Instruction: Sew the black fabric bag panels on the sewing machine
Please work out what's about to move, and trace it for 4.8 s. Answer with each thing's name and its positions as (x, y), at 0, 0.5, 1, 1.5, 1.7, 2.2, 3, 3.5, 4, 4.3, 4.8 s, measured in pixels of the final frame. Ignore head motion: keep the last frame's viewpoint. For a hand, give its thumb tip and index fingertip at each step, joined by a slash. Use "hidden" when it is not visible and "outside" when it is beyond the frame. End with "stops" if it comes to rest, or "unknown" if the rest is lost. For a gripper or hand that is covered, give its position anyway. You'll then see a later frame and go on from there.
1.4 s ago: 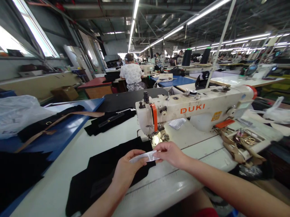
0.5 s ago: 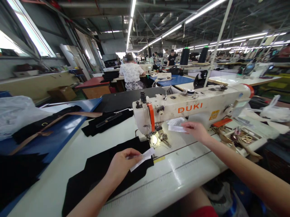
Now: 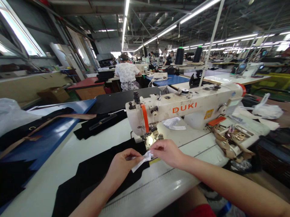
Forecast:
black fabric bag panel: (99, 177) (99, 177) (102, 175) (103, 172) (103, 172) (103, 172) (105, 166) (106, 167) (107, 165) (104, 175) (108, 164)
white label strip: (141, 162) (138, 155) (138, 154) (139, 152) (139, 152) (139, 152) (144, 145) (146, 148) (146, 144) (146, 159) (146, 145)
left hand: (145, 157)/(140, 160) (139, 153)/(136, 155) (138, 153)/(137, 153) (140, 151)/(138, 151) (140, 151)/(138, 151) (138, 150)/(138, 145) (142, 154)/(146, 146) (143, 160)/(147, 150) (143, 155)/(147, 146) (144, 174)/(150, 161) (143, 157)/(148, 148)
right hand: (151, 153)/(150, 153) (180, 126)/(181, 128) (149, 169)/(146, 167) (149, 168)/(145, 168) (150, 162)/(147, 163) (149, 155)/(148, 155) (149, 147)/(150, 149) (149, 150)/(148, 150) (150, 147)/(149, 148) (148, 153)/(147, 151) (151, 144)/(151, 146)

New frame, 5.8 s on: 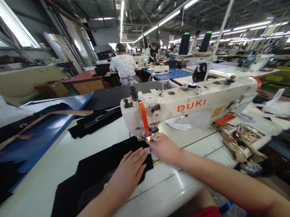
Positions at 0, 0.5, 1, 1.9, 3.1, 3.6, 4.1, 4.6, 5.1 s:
black fabric bag panel: (101, 177) (102, 171) (101, 173) (102, 171) (101, 170) (93, 136) (85, 106) (93, 122) (93, 122)
white label strip: (147, 151) (146, 145) (146, 147) (146, 143) hidden hidden (99, 98) hidden hidden
left hand: (145, 165)/(149, 153) (143, 158)/(147, 147) (143, 160)/(147, 150) (142, 156)/(147, 146) (140, 155)/(144, 145) unknown
right hand: (150, 147)/(149, 146) (151, 149)/(150, 150) (150, 149)/(150, 149) (150, 148)/(150, 148) (152, 150)/(151, 151) (151, 160)/(150, 163) (151, 159)/(149, 164) (151, 160)/(148, 167) (151, 161)/(148, 166)

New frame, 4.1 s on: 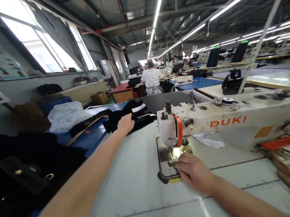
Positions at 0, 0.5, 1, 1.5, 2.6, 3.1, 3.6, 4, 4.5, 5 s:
black fabric bag panel: (129, 113) (133, 126) stops
black fabric bag panel: (39, 169) (39, 169) (27, 184) (114, 189) (136, 172) (137, 173) (137, 182) (135, 179) (137, 175) (137, 174)
white label strip: hidden hidden hidden hidden hidden (215, 138) (190, 148) (167, 158) stops
left hand: (132, 128)/(130, 122) (94, 168)/(93, 160) (38, 173)/(43, 178) (146, 171)/(145, 177) (163, 173)/(162, 154) (162, 174)/(161, 156) (169, 183)/(178, 174) (162, 160)/(168, 159) (165, 161)/(170, 161) (165, 161)/(170, 161)
right hand: (179, 170)/(177, 175) (179, 171)/(176, 177) (180, 172)/(176, 177) (179, 169)/(177, 174) (200, 152)/(197, 155) (219, 140)/(217, 143) (173, 169)/(173, 171) (176, 174)/(172, 172) (178, 178)/(172, 174) (178, 178)/(172, 175)

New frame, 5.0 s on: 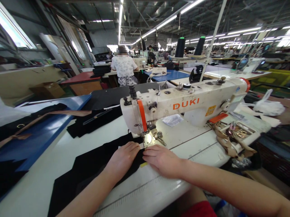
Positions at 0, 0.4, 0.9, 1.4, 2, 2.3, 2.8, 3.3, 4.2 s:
black fabric bag panel: (97, 172) (98, 172) (100, 170) (102, 167) (101, 166) (101, 167) (96, 136) (91, 111) (92, 124)
white label strip: (140, 146) (140, 146) (141, 143) (142, 142) (124, 143) (122, 143) (111, 122) (101, 102) hidden
left hand: (135, 151)/(141, 150) (138, 153)/(142, 149) (143, 154)/(145, 145) (143, 153)/(145, 144) (142, 149)/(143, 140) (140, 151)/(142, 142) unknown
right hand: (148, 163)/(142, 162) (146, 151)/(145, 150) (148, 147)/(149, 148) (147, 145)/(149, 147) (148, 146)/(149, 147) (149, 147)/(149, 149) (148, 156)/(146, 159) (147, 156)/(146, 161) (147, 159)/(144, 164)

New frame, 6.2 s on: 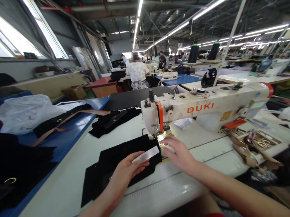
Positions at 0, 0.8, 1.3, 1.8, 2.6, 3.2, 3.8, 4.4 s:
black fabric bag panel: (118, 169) (118, 169) (113, 167) (119, 163) (121, 161) (120, 162) (122, 161) (124, 156)
white label strip: (146, 156) (157, 150) (143, 147) (154, 147) (156, 146) (156, 146) (154, 145) (155, 141)
left hand: (145, 155)/(145, 153) (151, 156)/(157, 153) (140, 151)/(142, 149) (152, 152)/(155, 151) (154, 151)/(157, 150) (155, 151)/(157, 150) (153, 144)/(154, 138) (153, 139)/(154, 137)
right hand: (161, 149)/(157, 147) (156, 148)/(157, 146) (154, 171)/(150, 160) (158, 164)/(154, 159) (159, 167)/(155, 163) (159, 152)/(159, 151) (159, 150)/(160, 150) (161, 145)/(160, 145)

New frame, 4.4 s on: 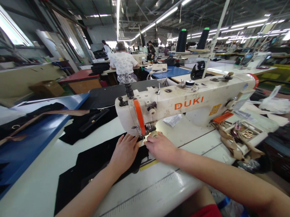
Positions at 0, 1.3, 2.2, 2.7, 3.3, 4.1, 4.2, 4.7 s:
black fabric bag panel: (100, 169) (98, 170) (98, 168) (80, 192) (83, 125) (86, 125) stops
white label strip: (141, 143) (123, 149) (120, 145) (120, 167) hidden hidden hidden hidden
black fabric bag panel: hidden hidden hidden outside outside hidden outside (90, 190)
left hand: (138, 142)/(140, 138) (141, 153)/(144, 144) (139, 151)/(141, 142) (100, 214)/(109, 182) (101, 128)/(99, 123) outside (23, 203)/(20, 210) (124, 165)/(125, 153)
right hand: (148, 148)/(148, 147) (148, 148)/(148, 149) (149, 148)/(149, 151) (148, 159)/(148, 162) (148, 158)/(145, 163) (147, 162)/(146, 167) (147, 162)/(146, 168) (151, 158)/(148, 160)

